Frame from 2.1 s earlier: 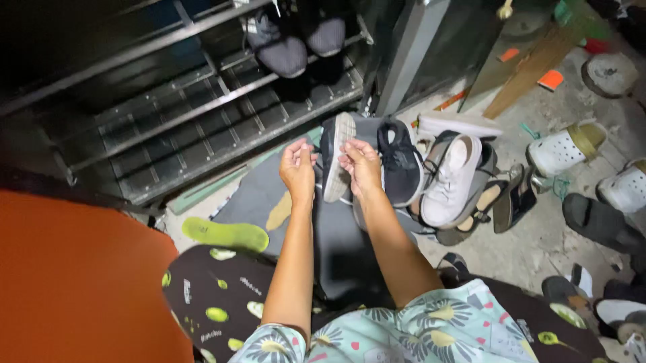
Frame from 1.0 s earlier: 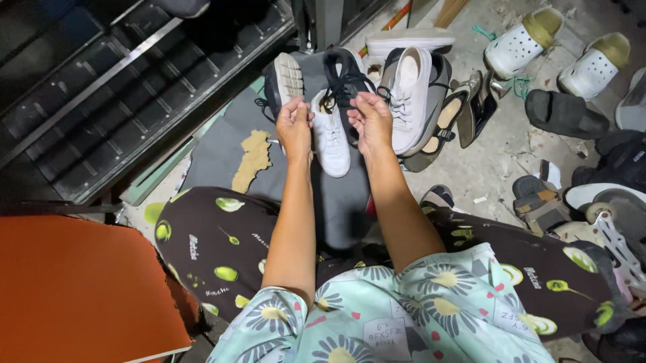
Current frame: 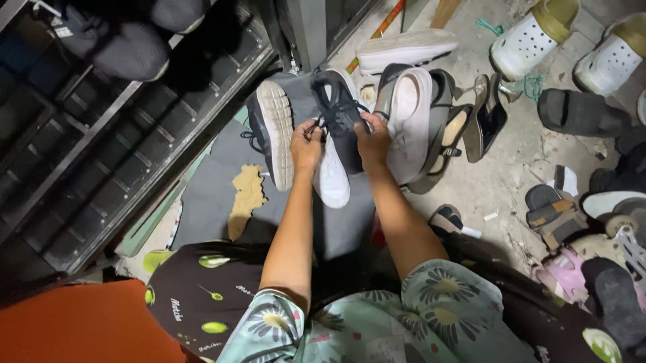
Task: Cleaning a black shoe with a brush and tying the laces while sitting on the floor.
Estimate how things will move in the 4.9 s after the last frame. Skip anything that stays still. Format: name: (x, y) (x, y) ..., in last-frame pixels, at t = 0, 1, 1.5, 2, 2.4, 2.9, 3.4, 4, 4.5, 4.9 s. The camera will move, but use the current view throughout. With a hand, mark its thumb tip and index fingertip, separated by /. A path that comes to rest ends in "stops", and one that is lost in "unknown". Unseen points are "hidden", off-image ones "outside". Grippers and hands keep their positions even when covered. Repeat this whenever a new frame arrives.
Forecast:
black sneaker with white sole: (341, 119) (348, 132) (366, 129) (424, 154) (433, 157) (438, 161) (453, 165) (441, 163) (440, 163) (434, 142)
left hand: (318, 128)/(314, 122) (336, 130)/(331, 122) (348, 124)/(345, 113) (409, 146)/(410, 135) (419, 147)/(420, 138) (408, 135)/(403, 133) (383, 120)/(387, 124) (378, 139)/(361, 125) (422, 187)/(425, 154) (415, 168)/(411, 132)
right hand: (358, 124)/(363, 114) (361, 130)/(366, 118) (382, 128)/(391, 117) (433, 155)/(443, 148) (438, 155)/(441, 154) (455, 148)/(449, 149) (453, 163)/(452, 162) (443, 169)/(455, 163) (441, 168)/(456, 160) (440, 155)/(463, 139)

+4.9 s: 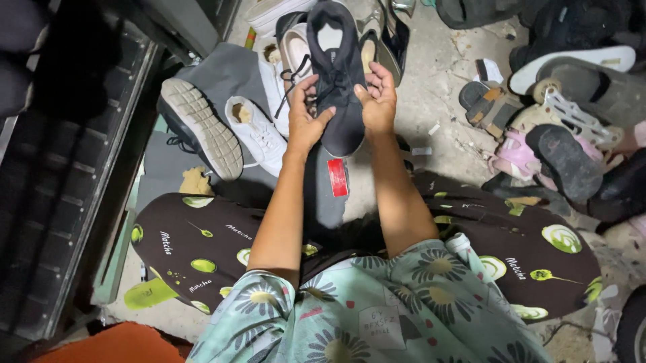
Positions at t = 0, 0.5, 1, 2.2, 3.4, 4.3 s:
black sneaker with white sole: (337, 79) (258, 98) (226, 130) (227, 133) (223, 151) (230, 152)
left hand: (335, 111)/(315, 77) (249, 106)/(239, 105) (217, 136)/(194, 129) (220, 136)/(222, 140) (207, 146)/(204, 144) (204, 154)/(190, 138)
right hand: (355, 89)/(370, 64) (279, 97)/(282, 67) (250, 121)/(239, 104) (229, 133)/(223, 126) (251, 49)/(245, 24) (223, 137)/(228, 116)

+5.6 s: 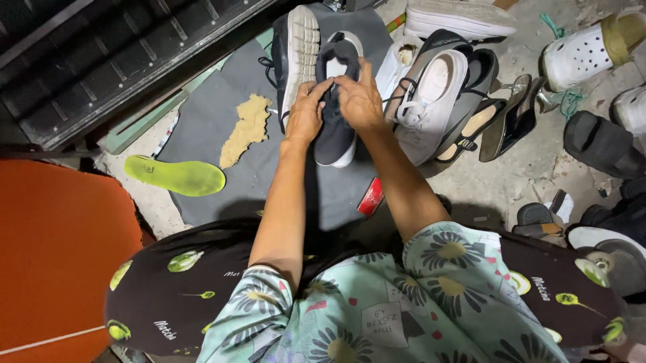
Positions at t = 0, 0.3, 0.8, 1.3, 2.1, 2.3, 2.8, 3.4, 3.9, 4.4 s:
black sneaker with white sole: (335, 104) (334, 106) (335, 107) (334, 97) (332, 106) (334, 103) (322, 94) stops
red shoe brush: (370, 197) (370, 197) (370, 197) (370, 197) (370, 197) (370, 197) (370, 197) (365, 189) (360, 185) (364, 165)
left hand: (321, 103)/(330, 78) (321, 108)/(320, 92) (322, 113)/(321, 94) (329, 109)/(318, 104) (333, 128)/(329, 118) (343, 133)/(341, 125) (362, 162)/(359, 159) (362, 170)/(359, 174) (357, 175)/(359, 175) (353, 152)/(350, 149)
right hand: (341, 89)/(337, 78) (343, 98)/(344, 89) (345, 105)/(343, 89) (352, 99)/(357, 70) (370, 130)/(377, 118) (375, 132)/(382, 123) (389, 153)/(394, 157) (383, 178)/(379, 181) (372, 176)/(370, 173) (369, 157)/(370, 146)

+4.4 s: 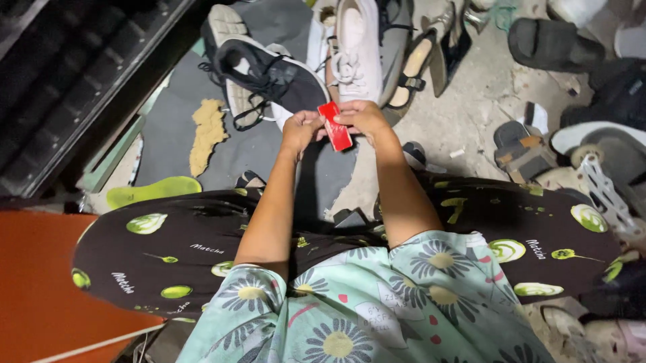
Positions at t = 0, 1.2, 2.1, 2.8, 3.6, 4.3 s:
black sneaker with white sole: (273, 79) (280, 85) (278, 68) (269, 55) stops
red shoe brush: (335, 126) (308, 84) (316, 79) (310, 54) (285, 29) (300, 24)
left hand: (323, 118)/(321, 117) (237, 66)/(242, 79) (246, 52)/(237, 47) (239, 46)/(218, 39) (251, 61)/(228, 51) (250, 67)/(226, 50)
right hand: (337, 117)/(337, 108) (309, 102)/(311, 69) (315, 95)/(315, 63) (310, 74)/(312, 37) (296, 53)/(288, 16) (314, 45)/(305, 13)

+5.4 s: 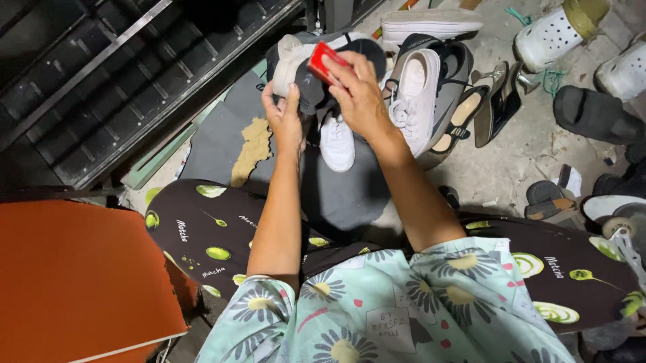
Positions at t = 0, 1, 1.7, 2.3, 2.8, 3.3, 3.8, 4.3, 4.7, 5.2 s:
black sneaker with white sole: (318, 76) (319, 85) (320, 97) (319, 104) (323, 106) (329, 98) (330, 101) (320, 114) (320, 106) (312, 105)
red shoe brush: (329, 66) (369, 61) (358, 90) (356, 87) (357, 90) (357, 90) (328, 102) (346, 81) (352, 80) (366, 85)
left hand: (291, 88)/(276, 81) (286, 105)/(271, 90) (289, 98)/(266, 85) (287, 121)/(269, 103) (288, 120)/(269, 104) (319, 108)/(302, 82) (314, 121)/(294, 103) (309, 126)/(292, 112) (302, 122)/(285, 113) (305, 122)/(300, 95)
right hand: (332, 89)/(325, 58) (365, 74)/(371, 59) (354, 112)/(353, 83) (356, 106)/(349, 80) (356, 110)/(350, 87) (356, 113)/(349, 88) (335, 122)/(319, 102) (348, 100)/(342, 81) (346, 87)/(350, 73) (362, 103)/(365, 76)

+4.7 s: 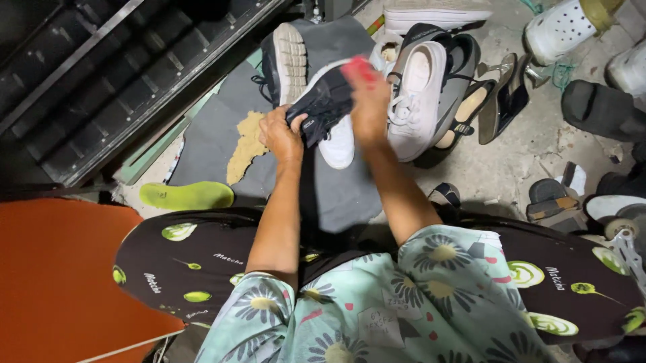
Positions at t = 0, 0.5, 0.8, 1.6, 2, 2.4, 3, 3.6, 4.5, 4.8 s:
black sneaker with white sole: (325, 99) (316, 98) (317, 100) (314, 112) (319, 106) (317, 113) (319, 118) (321, 82) (322, 96) (326, 97)
red shoe brush: (359, 73) (374, 78) (372, 78) (335, 71) (344, 102) (348, 97) (350, 94) (332, 42) (334, 73) (373, 90)
left hand: (306, 116)/(288, 106) (309, 115)/(304, 88) (310, 109)/(306, 103) (319, 135)/(303, 106) (313, 125)/(306, 118) (305, 95)/(291, 85) (313, 81)/(300, 74) (298, 75)/(285, 67) (290, 97)/(280, 91) (291, 98)/(277, 94)
right hand: (352, 80)/(357, 65) (368, 97)/(372, 69) (366, 100)/(370, 70) (330, 90)/(332, 61) (342, 119)/(341, 96) (341, 110)/(349, 88) (344, 110)/(353, 85) (328, 70)/(329, 34) (337, 92)/(332, 64) (370, 108)/(366, 84)

